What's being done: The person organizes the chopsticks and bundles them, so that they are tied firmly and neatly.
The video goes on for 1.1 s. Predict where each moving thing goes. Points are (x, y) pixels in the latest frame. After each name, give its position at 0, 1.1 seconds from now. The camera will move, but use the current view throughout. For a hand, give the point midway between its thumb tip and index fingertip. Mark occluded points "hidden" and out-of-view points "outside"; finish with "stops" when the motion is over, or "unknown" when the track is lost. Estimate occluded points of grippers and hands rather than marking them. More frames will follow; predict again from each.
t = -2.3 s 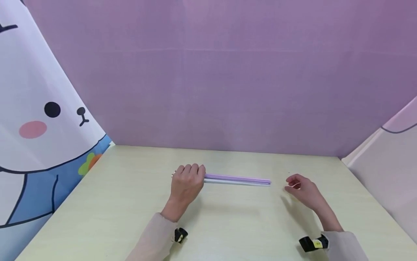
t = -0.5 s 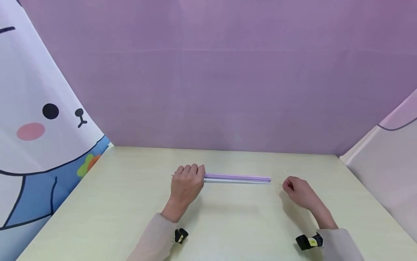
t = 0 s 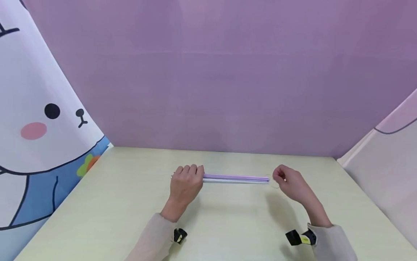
yellow rubber band: (276, 181) (260, 184)
right hand: (274, 178) (260, 177)

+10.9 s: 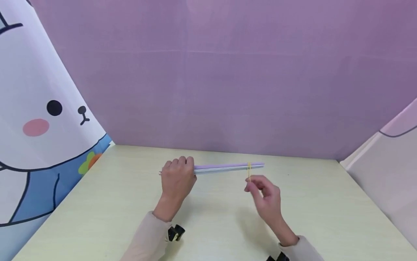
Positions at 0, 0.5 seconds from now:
bunch of pastel chopsticks: (212, 169) (220, 179)
yellow rubber band: (250, 171) (261, 185)
left hand: (185, 167) (197, 166)
right hand: (244, 185) (264, 180)

